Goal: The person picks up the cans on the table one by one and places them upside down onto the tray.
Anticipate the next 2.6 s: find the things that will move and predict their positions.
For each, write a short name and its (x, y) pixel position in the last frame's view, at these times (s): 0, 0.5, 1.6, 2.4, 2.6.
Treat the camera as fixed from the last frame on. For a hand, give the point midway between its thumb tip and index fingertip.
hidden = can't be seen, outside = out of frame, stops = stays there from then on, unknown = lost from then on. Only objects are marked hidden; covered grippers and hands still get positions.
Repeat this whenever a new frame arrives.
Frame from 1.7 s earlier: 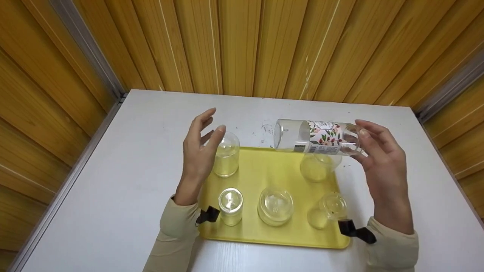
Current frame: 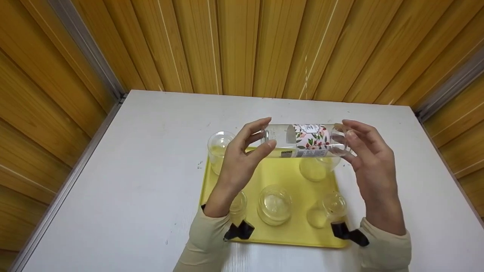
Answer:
clear plastic can with floral label: (306, 141) (305, 141) (302, 142) (289, 136) (288, 136)
left hand: (276, 132) (275, 134) (274, 135) (262, 131) (262, 131)
right hand: (351, 129) (349, 131) (348, 132) (361, 138) (366, 140)

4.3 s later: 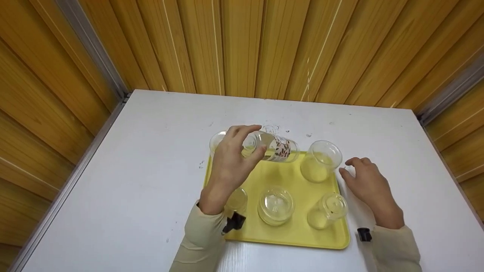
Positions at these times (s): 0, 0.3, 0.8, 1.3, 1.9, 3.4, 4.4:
clear plastic can with floral label: (271, 147) (270, 150) (272, 153) stops
left hand: (266, 139) (268, 140) (271, 142) (274, 147) (277, 146) (289, 144) (294, 143)
right hand: (348, 169) (343, 172) (339, 175) stops

